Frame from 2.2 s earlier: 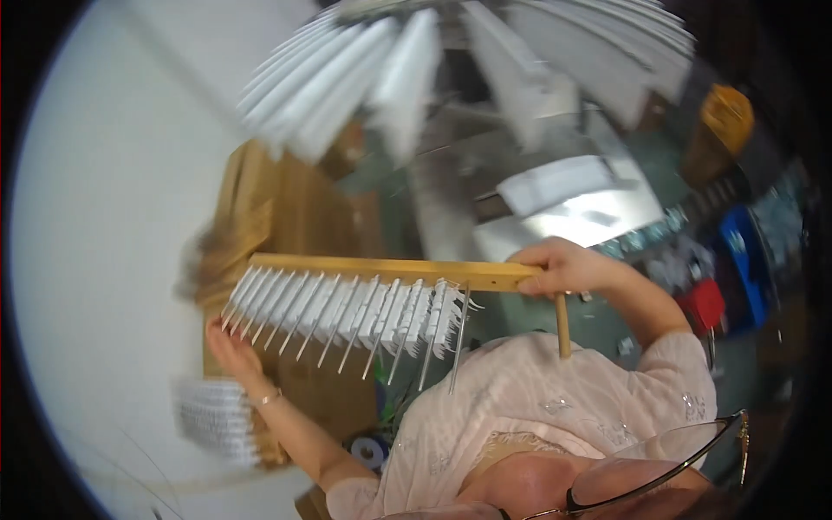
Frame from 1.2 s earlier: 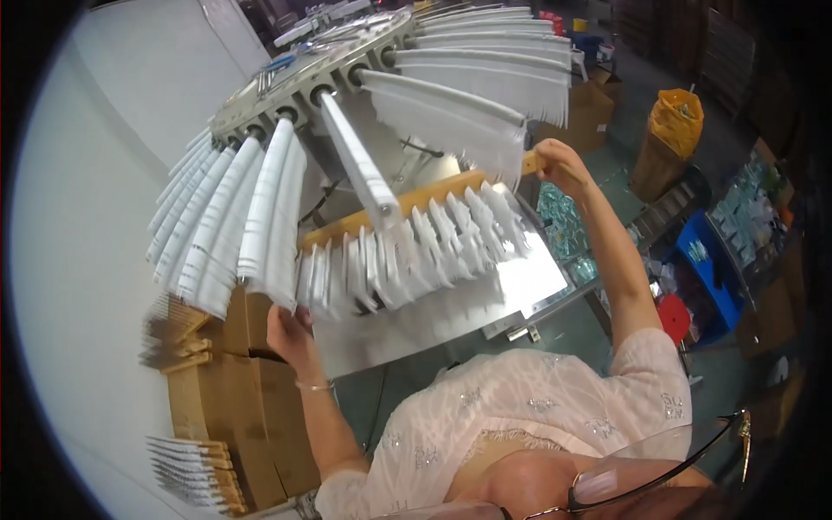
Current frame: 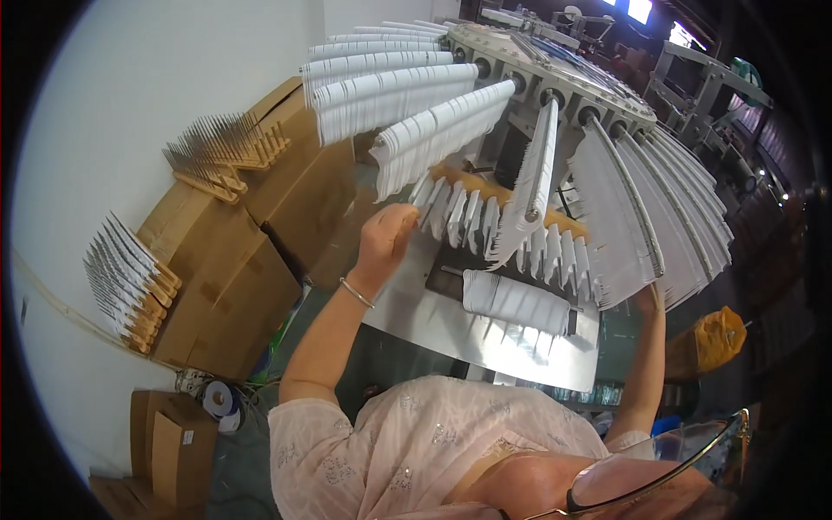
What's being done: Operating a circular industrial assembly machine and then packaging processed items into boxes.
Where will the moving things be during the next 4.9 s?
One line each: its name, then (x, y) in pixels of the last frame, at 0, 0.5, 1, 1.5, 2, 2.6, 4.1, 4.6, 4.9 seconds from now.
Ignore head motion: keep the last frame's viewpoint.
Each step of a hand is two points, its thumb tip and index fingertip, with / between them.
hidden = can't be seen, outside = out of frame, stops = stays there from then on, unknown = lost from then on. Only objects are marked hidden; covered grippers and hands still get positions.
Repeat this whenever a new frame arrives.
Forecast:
wooden rack with metal prongs of white picks: (494, 224) (507, 248) stops
thin metal loading rod: (517, 290) (517, 290) (493, 327) (419, 322) (400, 310) (421, 288) (682, 366) (676, 369) (676, 349)
row of white floss picks: (516, 302) (516, 302) (489, 333) (423, 343) (385, 323) (403, 286) (696, 368) (687, 374) (689, 349)
left hand: (412, 213)/(415, 216) (422, 274)/(425, 255) (418, 276)/(419, 279) (370, 228)/(380, 234) (417, 209)/(428, 196) (421, 208)/(434, 207) (657, 424)/(656, 431) (680, 301)/(676, 298) (667, 294)/(668, 294)
right hand: (647, 260)/(638, 255) (601, 305)/(601, 298) (569, 359)/(571, 355) (453, 423)/(448, 417) (353, 395)/(351, 385) (351, 367)/(355, 350) (644, 434)/(649, 431) (696, 428)/(699, 424) (713, 385)/(713, 382)

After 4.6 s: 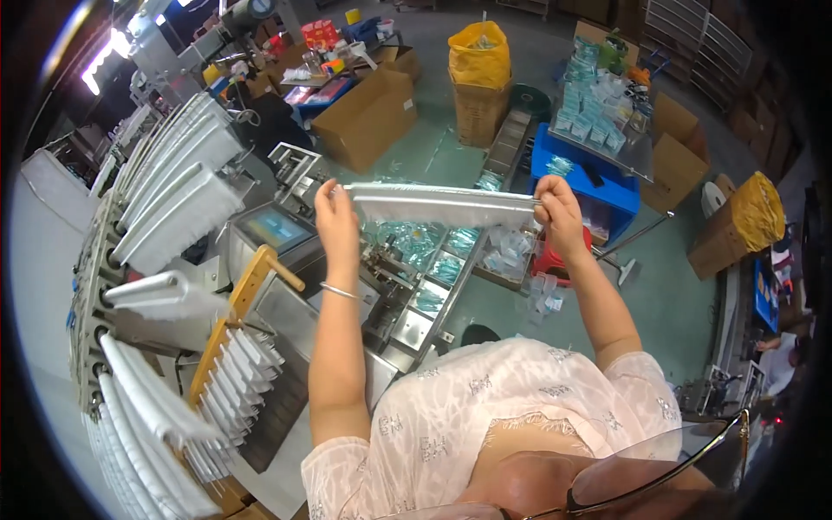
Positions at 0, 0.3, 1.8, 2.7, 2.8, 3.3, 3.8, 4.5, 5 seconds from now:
thin metal loading rod: (442, 195) (422, 176) (173, 145) (177, 146) (181, 142) (209, 112) (252, 98) (281, 188) (283, 199)
row of white floss picks: (442, 205) (413, 165) (184, 112) (173, 122) stops
left hand: (338, 187)/(338, 183) (334, 189)/(337, 185) (286, 165)/(269, 154) (327, 232)/(324, 226) (327, 232)/(325, 227) (331, 226)/(329, 222) (327, 203)/(322, 197) (304, 230)/(282, 221) (309, 242)/(287, 232)
right hand: (543, 192)/(540, 187) (500, 132)/(495, 131) (213, 75)/(207, 88) (213, 75)/(216, 90) (215, 76)/(216, 91) (234, 59)/(235, 70) (299, 44)/(299, 53) (203, 120)/(200, 125) (201, 120)/(202, 125)

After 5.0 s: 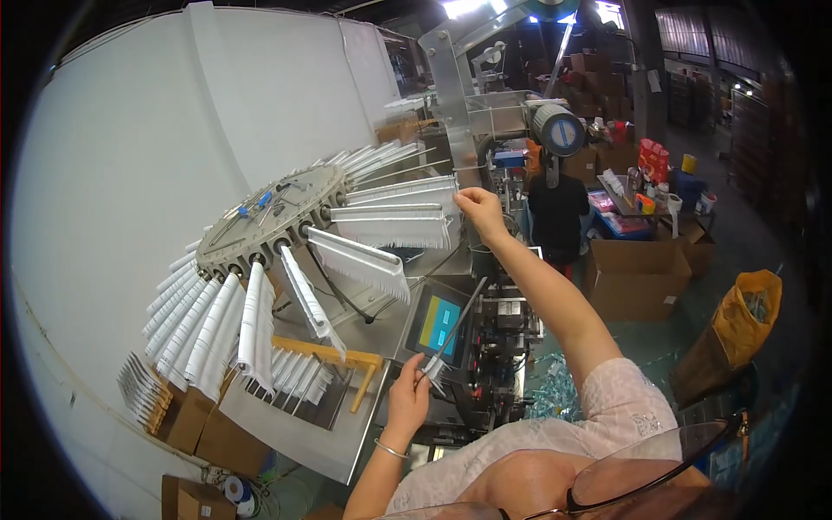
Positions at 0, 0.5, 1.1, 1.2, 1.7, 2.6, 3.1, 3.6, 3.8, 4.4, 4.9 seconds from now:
thin metal loading rod: (455, 328) (453, 325) (457, 349) (452, 362) (317, 432) (311, 384) (304, 391) (304, 391) (304, 391) (304, 391) hidden
single white floss pick: (456, 190) (467, 220) (494, 299) (475, 339) hidden hidden hidden hidden hidden hidden hidden
left hand: (424, 379)/(421, 356) (421, 379)/(412, 356) (424, 395)/(417, 371) (419, 403)/(414, 378) (281, 447)/(282, 432) (277, 392)/(284, 384) (192, 506)/(193, 497) outside outside outside outside
right hand: (457, 195)/(457, 197) (469, 235)/(469, 237) (495, 314)/(495, 316) (485, 356)/(486, 352) outside unknown

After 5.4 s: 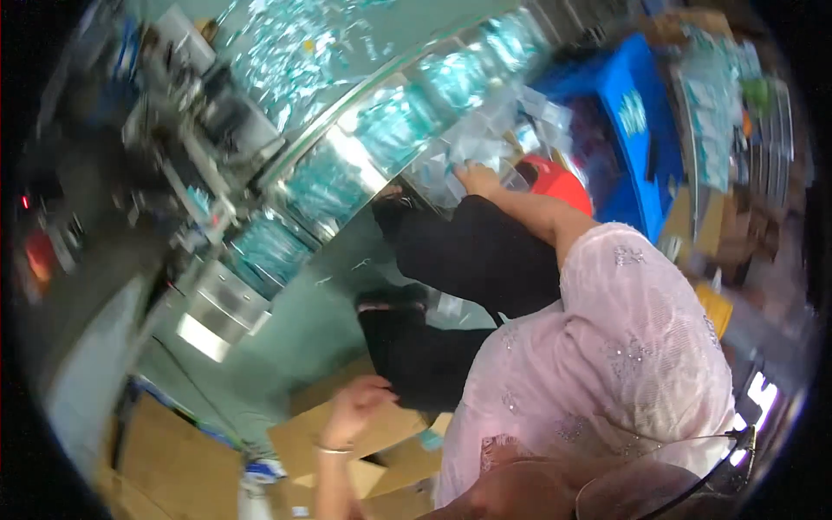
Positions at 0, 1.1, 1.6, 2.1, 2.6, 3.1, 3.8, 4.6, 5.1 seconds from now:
clear plastic box with hinged lid: (458, 175) (547, 285) (527, 282) (511, 283) (514, 281) (529, 281) (541, 229) (514, 353) (500, 354)
bunch of teal wrapped floss picks: (515, 42) (496, 42) (478, 39) (479, 42) (467, 44) (464, 43) (579, 222) (551, 379) (521, 364)
left hand: (385, 398)/(387, 386) (562, 282)/(529, 302) (548, 283)/(506, 295) (530, 286)/(492, 295) (533, 286)/(491, 294) (540, 285)/(505, 290) (556, 244)/(533, 233) (524, 334)/(499, 368) (515, 339)/(493, 364)
right hand: (466, 190)/(463, 174) (502, 45)/(494, 40) (470, 44)/(476, 22) (455, 36)/(466, 17) (443, 50)/(461, 18) (437, 58)/(445, 27) (559, 223)/(539, 188) (544, 352)/(521, 368) (544, 359)/(511, 382)

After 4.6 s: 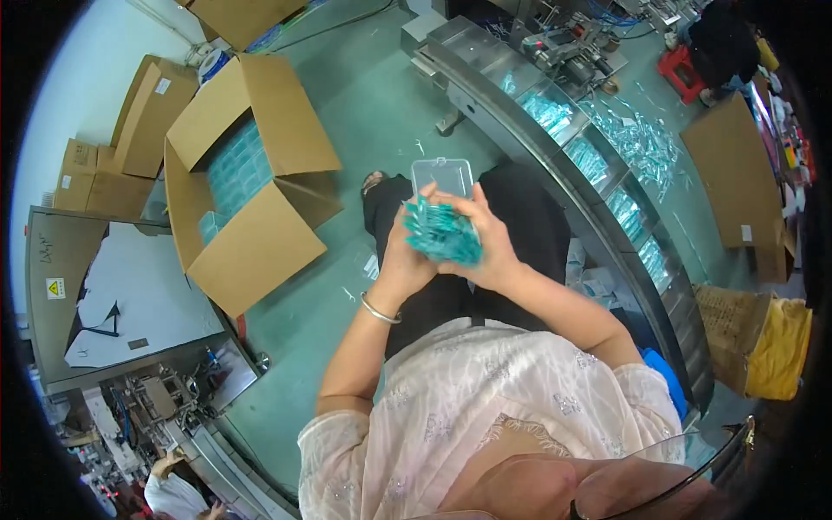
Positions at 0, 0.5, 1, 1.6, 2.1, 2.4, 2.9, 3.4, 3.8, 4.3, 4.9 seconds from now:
clear plastic box with hinged lid: (439, 224) (420, 224) (404, 225) (408, 227) (416, 228) (412, 231) (411, 236) (403, 253) (388, 246) (381, 244) (210, 218)
bunch of teal wrapped floss picks: (441, 231) (426, 229) (409, 228) (413, 232) (422, 236) (418, 238) (412, 240) (403, 255) (389, 248) (382, 247) hidden
left hand: (455, 245)/(436, 190) (429, 252)/(416, 206) (418, 250)/(382, 197) (422, 252)/(362, 205) (425, 257)/(365, 209) (426, 255)/(368, 208) (408, 258)/(390, 238) (402, 275)/(396, 217) (388, 249)/(374, 217) (381, 241)/(372, 212) (222, 224)/(218, 206)
right hand: (437, 265)/(449, 203) (433, 259)/(449, 172) (419, 264)/(392, 222) (431, 246)/(438, 207) (450, 215)/(455, 212) (452, 238)/(450, 225) (433, 236)/(434, 212) (413, 274)/(403, 211) (396, 268)/(389, 208) (392, 268)/(379, 209) (572, 261)/(574, 248)

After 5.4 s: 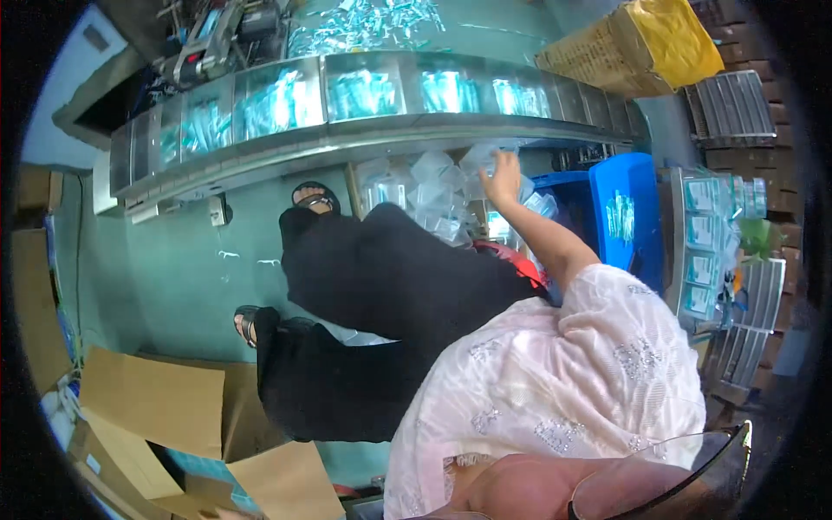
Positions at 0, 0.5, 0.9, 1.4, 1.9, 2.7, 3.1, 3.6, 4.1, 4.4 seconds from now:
clear plastic box with hinged lid: (482, 166) (504, 178) (463, 267) (448, 316) (456, 324) (466, 261) (423, 276) (408, 297) (440, 286) (432, 293)
bunch of teal wrapped floss picks: (520, 99) (520, 99) (483, 97) (466, 94) (465, 91) (474, 266) (446, 309) (436, 320) (465, 302) (446, 306)
left hand: (195, 494)/(183, 500) (471, 240)/(446, 217) (475, 282)/(411, 237) (460, 340)/(385, 302) (469, 345)/(400, 306) (480, 285)/(427, 230) (456, 296)/(410, 258) (444, 307)/(350, 282) (462, 301)/(446, 291) (457, 302)/(387, 291)
right hand: (481, 171)/(496, 155) (513, 213)/(528, 168) (486, 98)/(518, 87) (465, 79)/(485, 86) (457, 93)/(474, 83) (474, 313)/(474, 220) (496, 339)/(473, 320) (481, 320)/(467, 287) (491, 280)/(491, 276) (481, 310)/(452, 278)

